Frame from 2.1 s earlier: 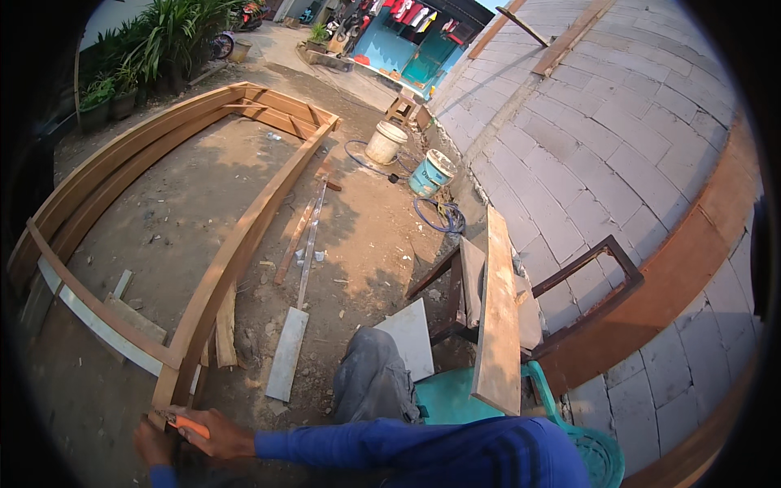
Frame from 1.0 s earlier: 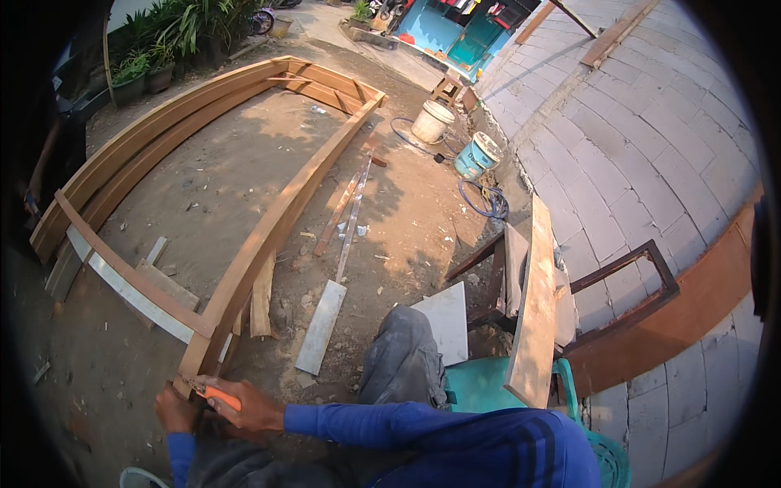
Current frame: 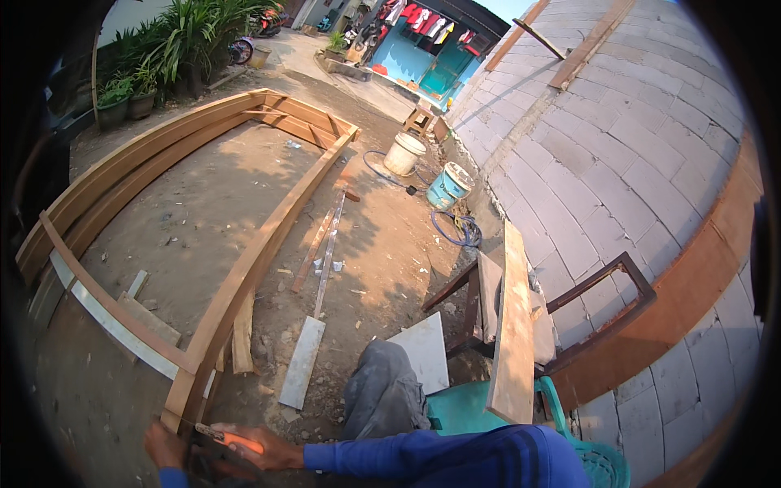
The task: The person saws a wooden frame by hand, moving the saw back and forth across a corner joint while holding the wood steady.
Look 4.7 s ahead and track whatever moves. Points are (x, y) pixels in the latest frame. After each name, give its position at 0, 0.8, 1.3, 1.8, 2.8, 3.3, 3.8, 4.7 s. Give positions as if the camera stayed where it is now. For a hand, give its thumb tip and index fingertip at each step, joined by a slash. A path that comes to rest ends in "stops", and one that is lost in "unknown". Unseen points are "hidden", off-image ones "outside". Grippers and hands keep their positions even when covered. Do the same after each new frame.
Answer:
hand saw with orange handle: (205, 431) (243, 448) (180, 422) (195, 440) (163, 403) (174, 402) (180, 411) (263, 446)
left hand: (188, 430)/(160, 426) (180, 431)/(157, 424) (165, 423)/(149, 417) (135, 412)/(138, 418) (152, 404)/(157, 412) (153, 402)/(157, 409) (151, 405)/(155, 411) (149, 408)/(154, 415)
right hand: (237, 450)/(219, 426) (277, 465)/(256, 443) (205, 436)/(187, 413) (231, 455)/(213, 430) (218, 428)/(202, 407) (233, 432)/(217, 411) (238, 437)/(221, 416) (334, 467)/(316, 445)

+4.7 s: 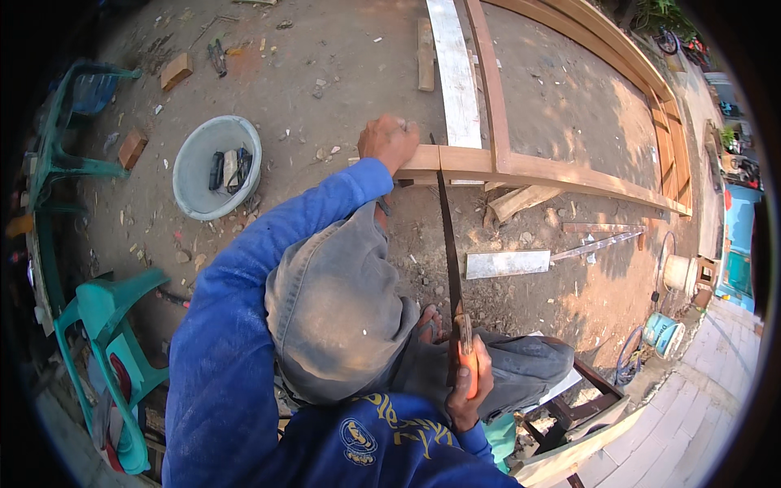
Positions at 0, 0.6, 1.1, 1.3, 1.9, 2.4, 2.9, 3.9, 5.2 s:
hand saw with orange handle: (454, 273) (451, 249) (450, 258) (458, 154) (450, 147) (453, 155) (459, 145) (444, 219) (441, 164)
left hand: (411, 124)/(402, 131) (411, 126)/(402, 134) (409, 127)/(400, 134) (425, 129)/(414, 134) (415, 121)/(407, 127) (416, 122)/(409, 128) (422, 123)/(413, 128) (403, 122)/(395, 127) (391, 123)/(379, 130)
right hand: (465, 359)/(477, 329) (461, 340)/(470, 311) (458, 350)/(471, 321) (461, 225)/(476, 198) (465, 218)/(476, 193) (465, 223)/(478, 199) (469, 203)/(478, 184) (458, 297)/(471, 267) (436, 228)/(454, 199)

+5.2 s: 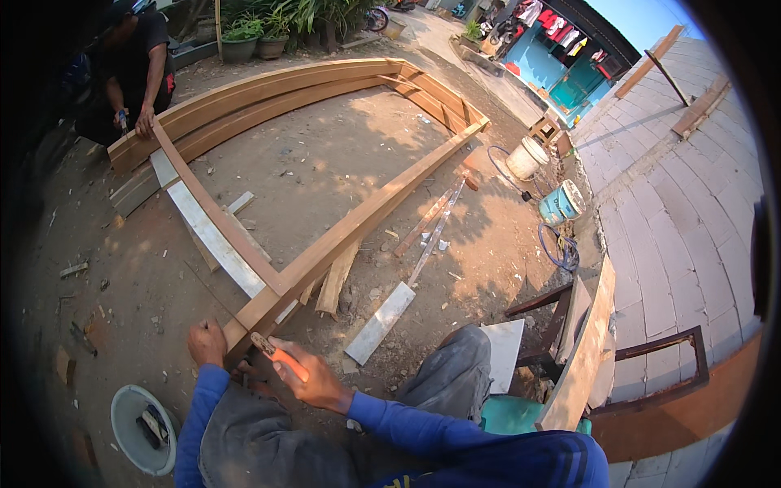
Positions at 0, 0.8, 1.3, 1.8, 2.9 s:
hand saw with orange handle: (248, 329) (325, 386) (327, 390) (319, 386) (328, 386)
left hand: (211, 318)/(211, 327) (227, 312)/(227, 318) (221, 311)/(223, 319) unknown
right hand: (282, 372)/(276, 343) (384, 433)/(378, 404) stops

